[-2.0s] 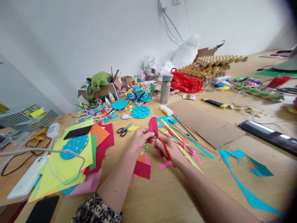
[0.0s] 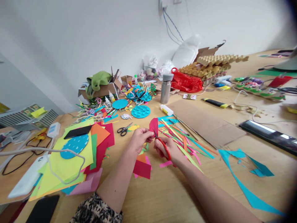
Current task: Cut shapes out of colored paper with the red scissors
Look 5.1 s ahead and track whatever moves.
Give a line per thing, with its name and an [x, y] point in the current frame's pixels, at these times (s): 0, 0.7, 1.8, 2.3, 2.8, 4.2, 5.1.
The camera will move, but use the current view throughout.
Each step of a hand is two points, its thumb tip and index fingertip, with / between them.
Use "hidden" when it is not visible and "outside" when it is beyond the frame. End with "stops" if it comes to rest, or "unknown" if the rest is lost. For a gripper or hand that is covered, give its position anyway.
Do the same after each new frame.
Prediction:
small piece of red paper: [154, 126] [154, 126] [154, 126] [154, 126] [154, 127] [149, 131] [150, 131]
right hand: [151, 139]/[157, 149] [153, 139]/[157, 150] [156, 137]/[156, 149] [154, 138]/[157, 149] [152, 139]/[158, 150] [159, 134]/[155, 148] [159, 134]/[154, 149]

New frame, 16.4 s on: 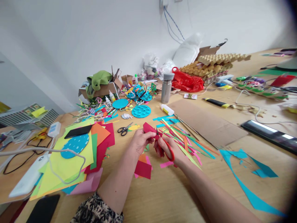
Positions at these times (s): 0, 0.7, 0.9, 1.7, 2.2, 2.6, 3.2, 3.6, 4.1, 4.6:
right hand: [158, 137]/[157, 149] [158, 136]/[157, 149] [158, 136]/[157, 149] [154, 139]/[157, 148] [155, 140]/[159, 150] [155, 140]/[158, 150] [154, 141]/[159, 150] stops

